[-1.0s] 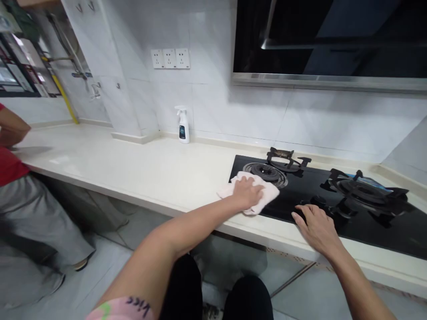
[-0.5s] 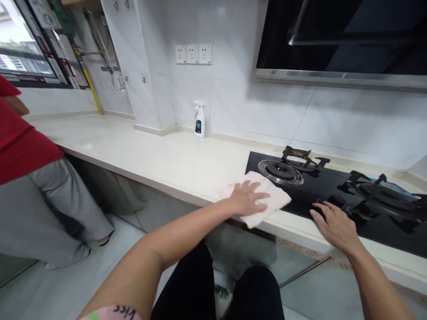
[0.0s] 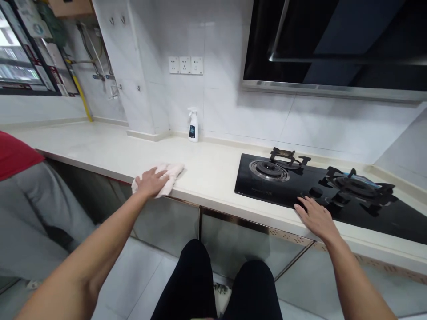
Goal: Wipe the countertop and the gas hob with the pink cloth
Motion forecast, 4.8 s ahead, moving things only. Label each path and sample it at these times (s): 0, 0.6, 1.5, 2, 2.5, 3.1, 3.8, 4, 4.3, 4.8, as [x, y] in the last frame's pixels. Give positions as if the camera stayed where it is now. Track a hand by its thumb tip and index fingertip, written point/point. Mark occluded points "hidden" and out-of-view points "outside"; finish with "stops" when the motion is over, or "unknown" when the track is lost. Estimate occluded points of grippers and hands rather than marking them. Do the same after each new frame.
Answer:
pink cloth: [160, 180] [244, 205] [168, 190] [209, 198] [242, 202] [244, 204] [363, 235] [335, 227] [242, 202] [249, 189]
left hand: [168, 176]/[166, 172] [259, 220]/[256, 206] [171, 200]/[172, 185] [216, 213]/[216, 195] [252, 222]/[255, 205] [217, 189]/[218, 190] [216, 196]/[219, 193] stops

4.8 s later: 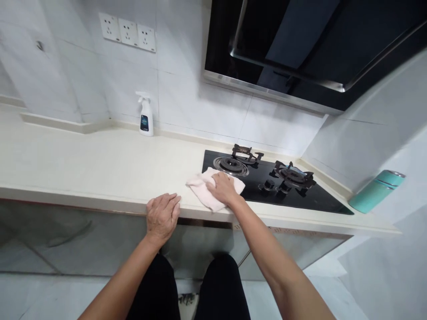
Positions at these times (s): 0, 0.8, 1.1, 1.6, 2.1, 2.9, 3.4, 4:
pink cloth: [214, 188] [246, 188] [248, 193] [210, 190] [274, 202] [273, 176] [275, 181] [276, 181]
right hand: [207, 180]/[211, 179] [239, 184]/[245, 183] [240, 187]/[245, 188] [199, 187]/[204, 180] [273, 201]/[275, 193] [273, 174]/[274, 171] [279, 184]/[274, 183] [272, 186]/[281, 180]

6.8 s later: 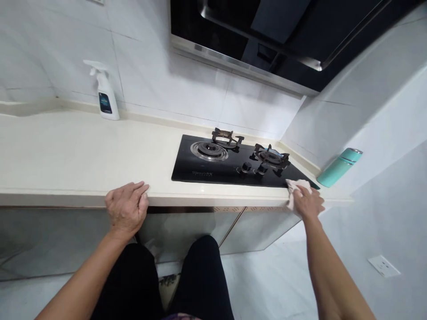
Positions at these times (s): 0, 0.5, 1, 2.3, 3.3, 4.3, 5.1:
pink cloth: [302, 195] [282, 199] [199, 198] [161, 194] [207, 191] [152, 193] [211, 197]
left hand: [145, 195]/[150, 187] [146, 193]/[150, 188] [147, 195]/[151, 189] [143, 197]/[146, 188] [224, 206]/[216, 185] [166, 213]/[166, 191] [218, 215]/[218, 194]
right hand: [298, 189]/[297, 186] [269, 198]/[287, 195] [197, 213]/[198, 200] [162, 183]/[163, 176] [225, 179]/[225, 177] [238, 172]/[231, 172] [241, 176]/[235, 177]

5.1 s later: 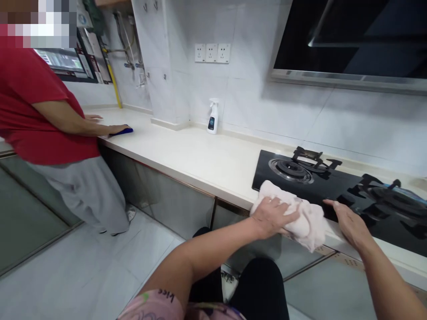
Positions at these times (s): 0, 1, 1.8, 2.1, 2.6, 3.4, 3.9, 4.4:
pink cloth: [290, 213] [198, 172] [222, 173] [225, 174] [215, 173] [214, 170] [173, 170] [227, 197]
left hand: [296, 235]/[299, 213] [197, 166]/[194, 170] [221, 156]/[216, 154] [229, 174]/[227, 162] [208, 153]/[205, 148] [232, 169]/[223, 159] [184, 163]/[179, 160] [235, 200]/[230, 189]
right hand: [335, 204]/[323, 203] [326, 205]/[317, 205] [326, 204]/[317, 204] [324, 205]/[317, 205] [322, 207]/[317, 207] [323, 210]/[320, 210] [322, 210]/[318, 209] [319, 210]/[317, 209]

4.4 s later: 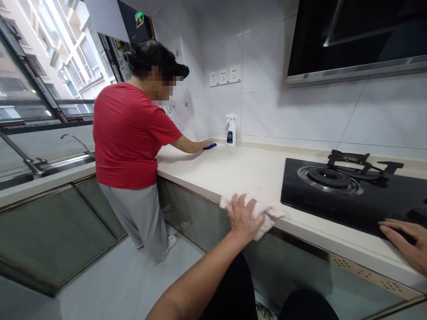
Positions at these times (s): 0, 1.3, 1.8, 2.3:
pink cloth: [254, 212] [228, 167] [260, 161] [269, 170]
left hand: [262, 215]/[256, 202] [235, 158]/[229, 158] [271, 155]/[263, 153] [283, 166]/[278, 162]

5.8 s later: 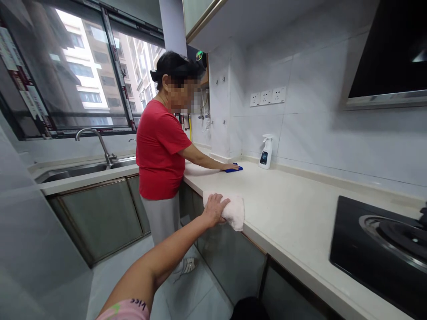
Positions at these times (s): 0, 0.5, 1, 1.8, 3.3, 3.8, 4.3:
pink cloth: [225, 209] [281, 251] [353, 297] [386, 319] outside outside outside
left hand: [223, 221]/[228, 200] [275, 265]/[280, 237] outside [280, 219]/[278, 215] stops

